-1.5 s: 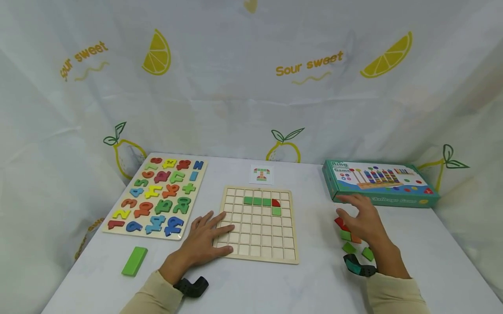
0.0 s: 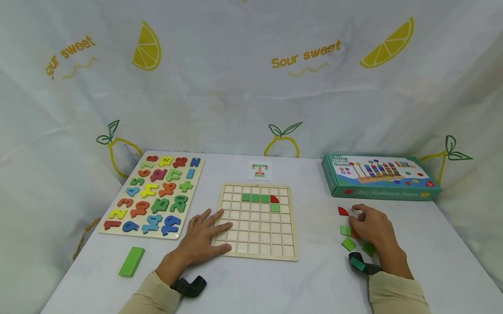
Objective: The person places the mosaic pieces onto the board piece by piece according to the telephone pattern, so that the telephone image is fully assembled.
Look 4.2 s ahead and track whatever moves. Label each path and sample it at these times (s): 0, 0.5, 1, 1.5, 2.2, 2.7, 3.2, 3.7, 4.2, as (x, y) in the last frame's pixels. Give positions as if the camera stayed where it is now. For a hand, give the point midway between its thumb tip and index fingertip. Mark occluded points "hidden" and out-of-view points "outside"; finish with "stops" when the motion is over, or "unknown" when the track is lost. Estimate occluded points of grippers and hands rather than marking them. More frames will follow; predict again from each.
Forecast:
red quarter-circle tile: hidden (355, 223) (354, 213) (338, 196) (272, 184) (246, 187) (238, 195) stops
right hand: (358, 216) (363, 225) (362, 217) (348, 199) (280, 186) (254, 188) (244, 195) (243, 197) (256, 191)

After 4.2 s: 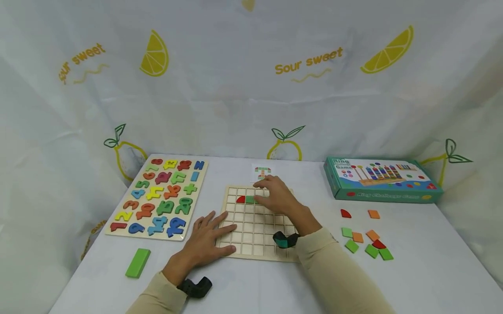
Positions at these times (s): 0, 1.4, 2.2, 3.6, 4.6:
green square tile: (347, 232) (347, 232) (347, 226) (257, 193) (240, 206)
right hand: (260, 193) (349, 224) (351, 229) (261, 196) (243, 208)

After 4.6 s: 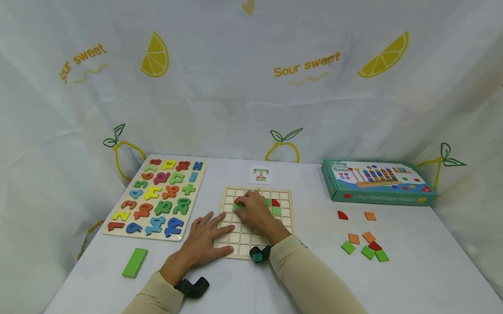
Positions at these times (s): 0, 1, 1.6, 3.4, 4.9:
orange square tile: (370, 215) (370, 215) hidden (311, 197) (257, 210)
right hand: (241, 208) (312, 196) (369, 204) (320, 198) (266, 204)

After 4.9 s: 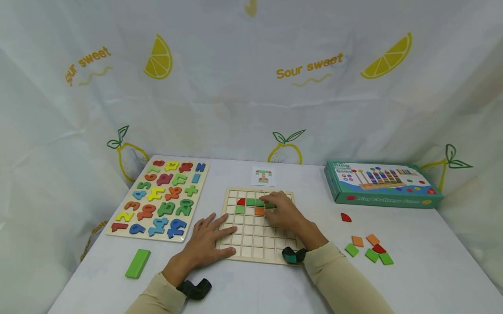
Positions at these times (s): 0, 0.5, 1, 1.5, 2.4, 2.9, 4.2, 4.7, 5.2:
orange square tile: (358, 242) (358, 242) (358, 242) (358, 242) (351, 221) (315, 212) (259, 220) stops
right hand: (268, 206) (312, 199) (356, 216) (362, 238) (356, 223) (322, 215) (264, 221) (290, 210) (342, 209)

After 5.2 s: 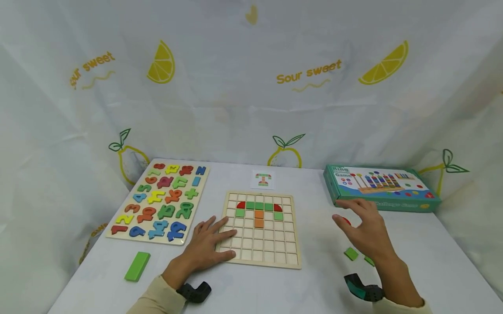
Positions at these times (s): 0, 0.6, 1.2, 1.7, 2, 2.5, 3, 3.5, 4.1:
orange square tile: hidden hidden (371, 239) (369, 236) (370, 226) (335, 213) (288, 210) (263, 227) (258, 232)
right hand: (342, 211) (374, 229) (375, 238) (378, 238) (377, 227) (340, 216) (291, 213) (266, 230) (263, 233)

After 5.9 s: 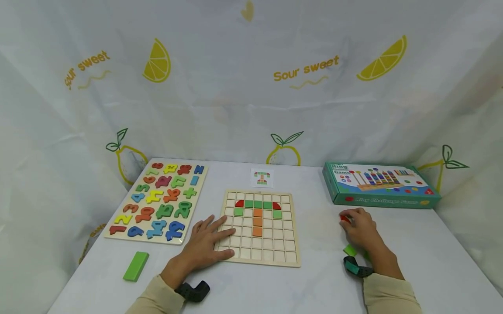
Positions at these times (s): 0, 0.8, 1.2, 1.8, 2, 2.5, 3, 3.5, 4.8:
red quarter-circle tile: (344, 218) (315, 210) (287, 216) (269, 228) (268, 229) stops
right hand: (347, 221) (317, 211) (287, 217) (270, 229) (269, 231) (271, 229) (315, 217) (367, 221) (387, 245)

